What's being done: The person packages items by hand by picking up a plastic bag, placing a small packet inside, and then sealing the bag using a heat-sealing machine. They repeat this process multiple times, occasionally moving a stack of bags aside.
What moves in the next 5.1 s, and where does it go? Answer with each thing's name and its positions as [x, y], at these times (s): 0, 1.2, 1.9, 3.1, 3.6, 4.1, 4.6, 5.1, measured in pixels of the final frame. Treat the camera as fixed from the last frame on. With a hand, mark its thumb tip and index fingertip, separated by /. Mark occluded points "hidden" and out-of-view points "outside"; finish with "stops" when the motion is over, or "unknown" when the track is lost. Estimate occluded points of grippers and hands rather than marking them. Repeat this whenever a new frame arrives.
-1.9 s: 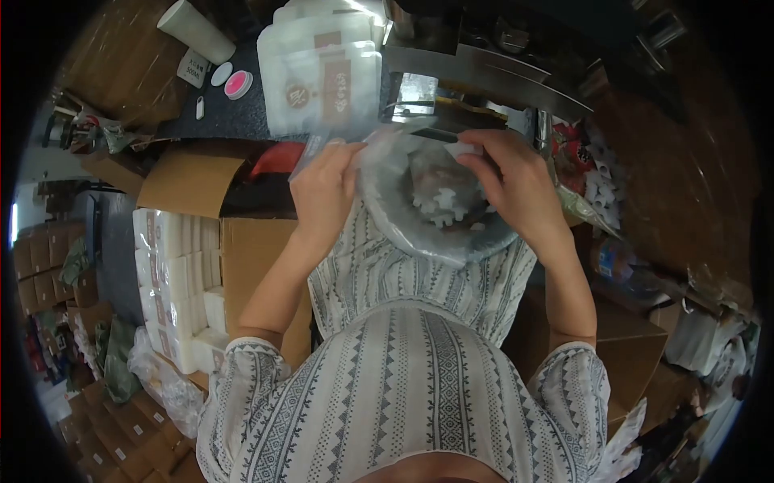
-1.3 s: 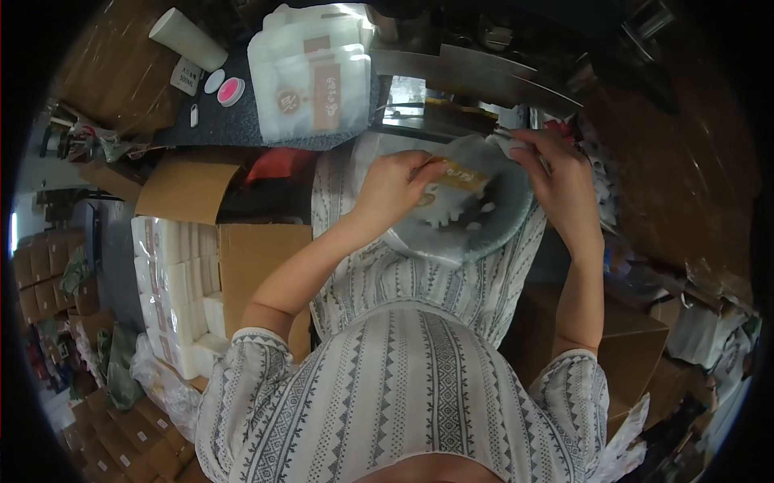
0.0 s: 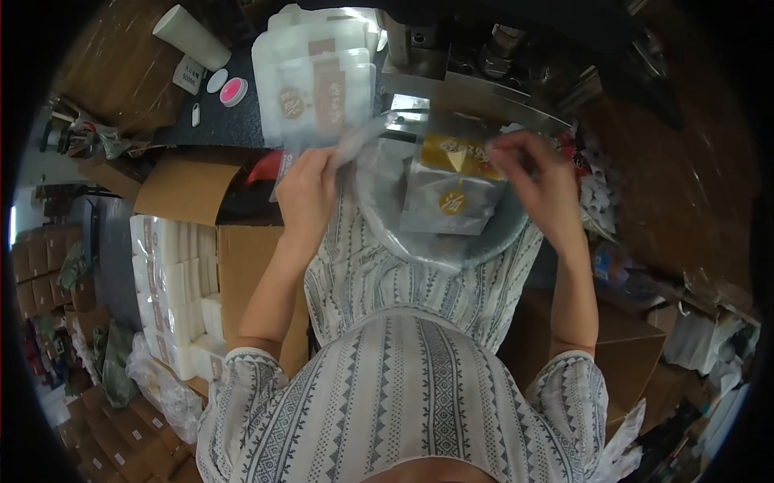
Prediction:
clear pouch with gold label: [339, 147] [453, 182] hidden hidden hidden hidden hidden hidden
clear pouch with gold label: [317, 99] [334, 114] [431, 188] [454, 185] hidden hidden hidden hidden
clear pouch with gold label: hidden hidden [315, 98] [386, 168] [452, 201] [453, 180] hidden hidden
clear pouch with gold label: hidden hidden hidden [318, 96] [318, 96] [320, 107] [380, 179] [462, 191]
white plastic spout: hidden hidden hidden [490, 172] [477, 132] hidden hidden hidden
left hand: [333, 158]/[334, 152] [361, 153]/[344, 118] [427, 193]/[423, 188] [378, 179]/[382, 169] [453, 176]/[447, 182] [343, 122]/[329, 106] [378, 184]/[379, 176] [435, 139]/[436, 146]
right hand: [499, 152]/[504, 140] [559, 149]/[558, 136] [466, 174]/[470, 147] [491, 180]/[492, 154] [514, 176]/[519, 144] [567, 177]/[569, 161] [447, 171]/[446, 146] [575, 176]/[583, 167]

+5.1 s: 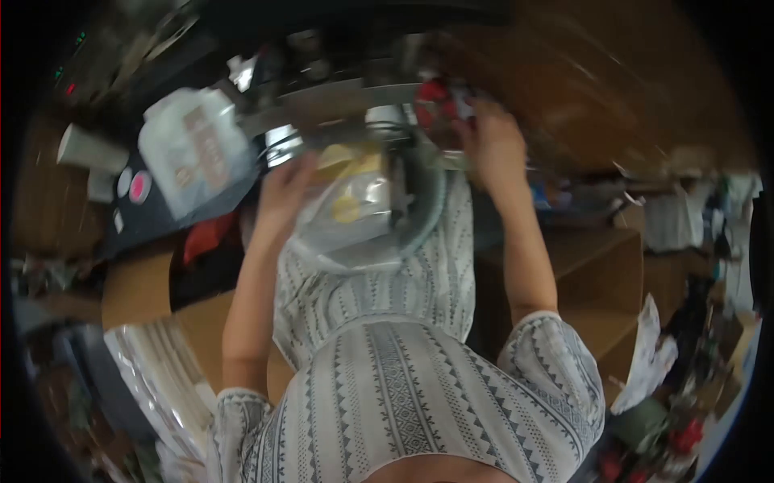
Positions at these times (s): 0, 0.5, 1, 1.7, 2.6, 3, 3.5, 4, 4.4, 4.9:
clear pouch with gold label: [200, 159] [206, 178] [310, 202] [333, 190] [323, 193] hidden hidden hidden hidden hidden
clear pouch with gold label: hidden hidden hidden [196, 163] [243, 198] [324, 211] [329, 192] [329, 192] hidden hidden
clear pouch with gold label: hidden hidden hidden hidden [182, 153] [182, 153] [186, 152] [236, 213] [332, 198] [335, 190]
clear pouch with gold label: hidden hidden hidden hidden hidden hidden hidden [186, 152] [186, 152] [219, 161]
white plastic spout: hidden hidden hidden hidden [345, 157] [343, 142] hidden hidden hidden hidden
left hand: [310, 157]/[317, 163] [229, 210]/[222, 200] [291, 229]/[291, 224] [322, 155]/[330, 161] [246, 213]/[246, 207] [324, 198]/[325, 200] [238, 162]/[211, 151] [235, 222]/[234, 214] [327, 176]/[329, 182] [262, 187]/[233, 164]
right hand: [458, 128]/[464, 115] [442, 130]/[453, 118] [334, 217]/[326, 197] [393, 157]/[392, 136] [364, 160]/[349, 145] [356, 167]/[344, 146] [449, 129]/[443, 112] [313, 176]/[302, 159] [376, 147]/[371, 117] [444, 108]/[443, 91]

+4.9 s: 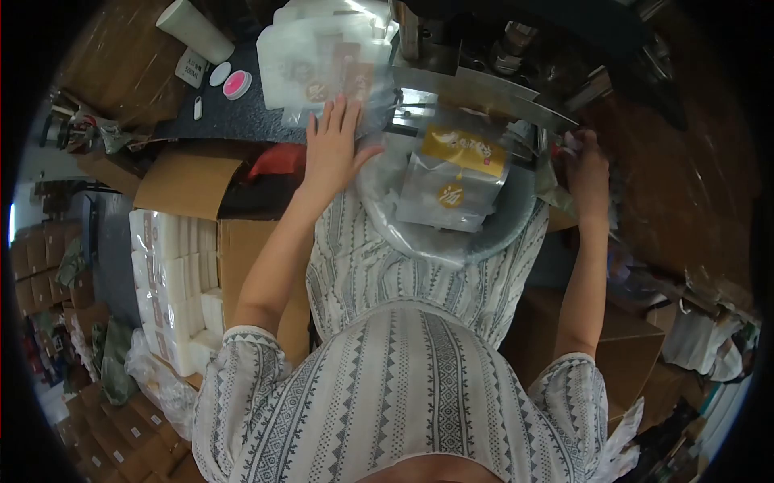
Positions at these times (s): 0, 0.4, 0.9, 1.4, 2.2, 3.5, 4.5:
clear pouch with gold label: [345, 94] [359, 146] [453, 189] [457, 173] hidden hidden hidden
clear pouch with gold label: hidden [329, 74] [329, 74] [341, 95] [459, 182] hidden hidden
clear pouch with gold label: hidden hidden hidden hidden hidden [372, 148] [460, 179]
white plastic spout: [571, 142] [530, 156] hidden hidden hidden hidden hidden
left hand: [375, 139]/[356, 103] [348, 161]/[348, 151] [453, 159]/[450, 160] [369, 128]/[360, 113] [457, 133]/[459, 145] [357, 164]/[355, 156] [338, 148]/[334, 131]
right hand: [571, 150]/[576, 134] [530, 164]/[544, 145] [512, 155]/[522, 137] [570, 161]/[575, 150] [524, 157]/[534, 130] [470, 160]/[469, 139] [550, 165]/[555, 148]

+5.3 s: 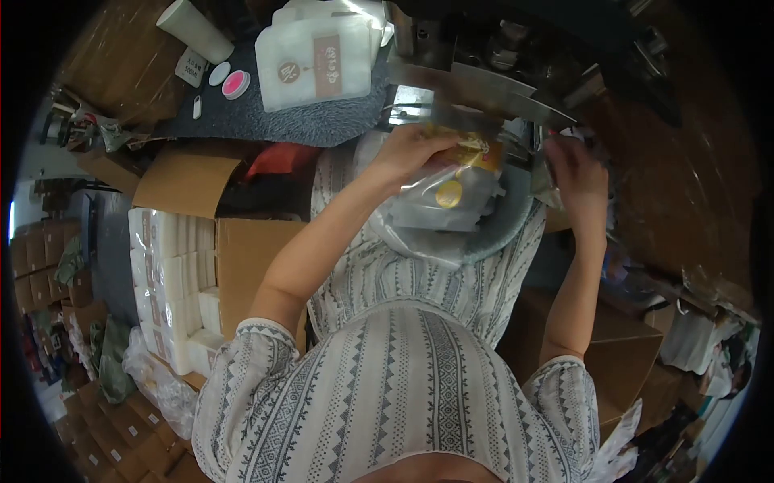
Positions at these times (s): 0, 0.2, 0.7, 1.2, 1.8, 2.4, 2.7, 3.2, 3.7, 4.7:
clear pouch with gold label: [317, 69] [317, 69] [354, 146] [444, 166] [457, 181] [455, 177] hidden hidden hidden hidden
clear pouch with gold label: hidden hidden [322, 73] [322, 73] [322, 73] [336, 129] [421, 178] [451, 176] [451, 176] hidden
clear pouch with gold label: hidden hidden hidden hidden hidden [330, 79] [330, 79] [330, 79] [326, 122] [451, 176]
white plastic spout: hidden hidden hidden hidden hidden [524, 152] [453, 154] hidden hidden hidden
left hand: [452, 128]/[456, 143] [387, 94]/[366, 72] [356, 158]/[355, 154] [431, 175]/[429, 167] [452, 129]/[453, 142] [339, 146]/[335, 143] [411, 184]/[411, 179] [406, 109]/[395, 104] [331, 146]/[332, 134] [400, 97]/[387, 82]
right hand: [544, 156]/[550, 142] [552, 141]/[553, 127] [486, 163]/[487, 140] [500, 167]/[502, 146] [560, 156]/[568, 142] [526, 165]/[534, 151] [455, 166]/[447, 139] [584, 181]/[590, 179] [563, 169]/[571, 151] [564, 173]/[570, 160]

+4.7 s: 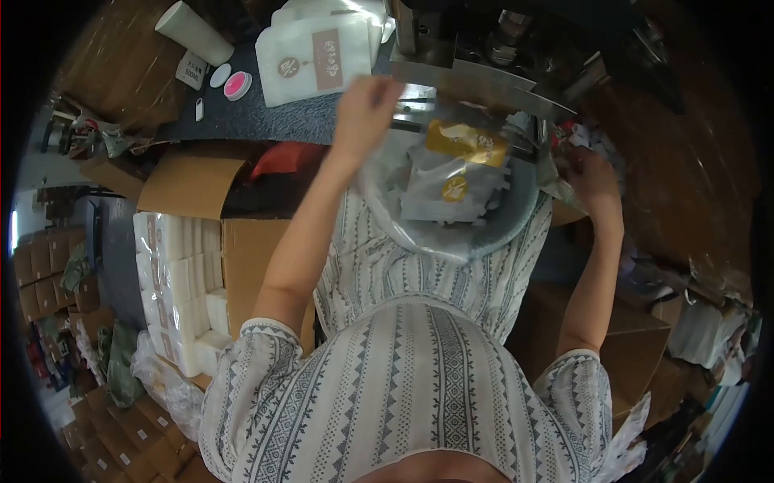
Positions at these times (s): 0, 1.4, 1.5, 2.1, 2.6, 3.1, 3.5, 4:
clear pouch with gold label: hidden hidden hidden [335, 120] [333, 116] [388, 156] [459, 174] [460, 170]
white plastic spout: hidden hidden hidden [523, 143] [460, 135] [445, 155] hidden hidden
left hand: [403, 92]/[390, 78] [345, 42]/[325, 33] [347, 51]/[323, 28] [346, 146]/[342, 132] [357, 132]/[350, 114] [380, 169]/[380, 163] [459, 146]/[453, 156] [357, 130]/[344, 118]
right hand: [569, 165]/[575, 151] [576, 173]/[580, 164] [577, 166]/[579, 158] [537, 147]/[534, 135] [470, 147]/[467, 128] [465, 156]/[457, 137] [546, 147]/[548, 130] [568, 160]/[567, 142]

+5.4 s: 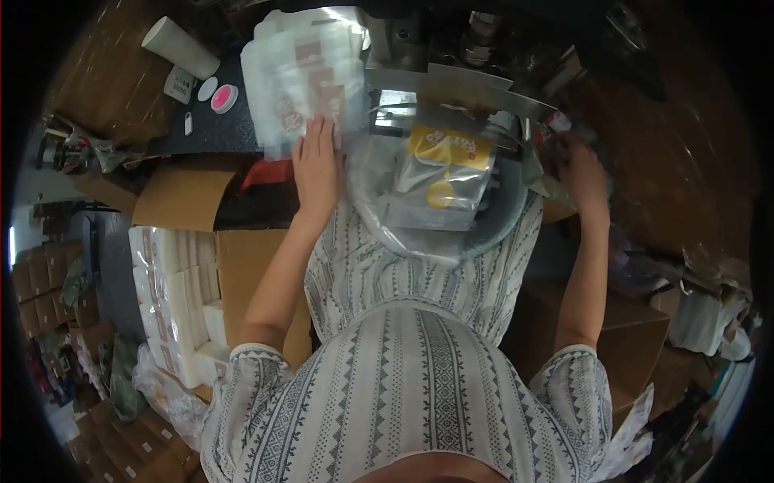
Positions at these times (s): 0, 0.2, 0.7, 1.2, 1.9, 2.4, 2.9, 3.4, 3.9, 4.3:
clear pouch with gold label: [314, 116] [319, 118] [322, 131] [339, 152] [399, 178] [441, 179] [435, 174] hidden hidden hidden
clear pouch with gold label: hidden hidden hidden [308, 103] [308, 103] [308, 103] [308, 147] [432, 195] [444, 195] [444, 175]
white plastic spout: hidden hidden hidden [562, 138] [451, 157] hidden hidden hidden hidden hidden
white plastic spout: hidden hidden hidden hidden hidden hidden [463, 149] [449, 145] [466, 119] hidden
left hand: [340, 153]/[329, 120] [329, 155]/[326, 123] [326, 154]/[327, 143] [348, 165]/[348, 160] [388, 184]/[387, 178] [443, 136]/[444, 144] [314, 161]/[311, 151] [429, 181]/[426, 171] [442, 163]/[437, 169] [395, 120]/[394, 124]
right hand: [560, 157]/[560, 143] [566, 164]/[569, 145] [558, 160]/[556, 134] [570, 153]/[565, 130] [462, 163]/[464, 151] [547, 138]/[549, 126] [463, 152]/[462, 136] [498, 151]/[495, 130] [502, 144]/[504, 129] [545, 123]/[547, 111]

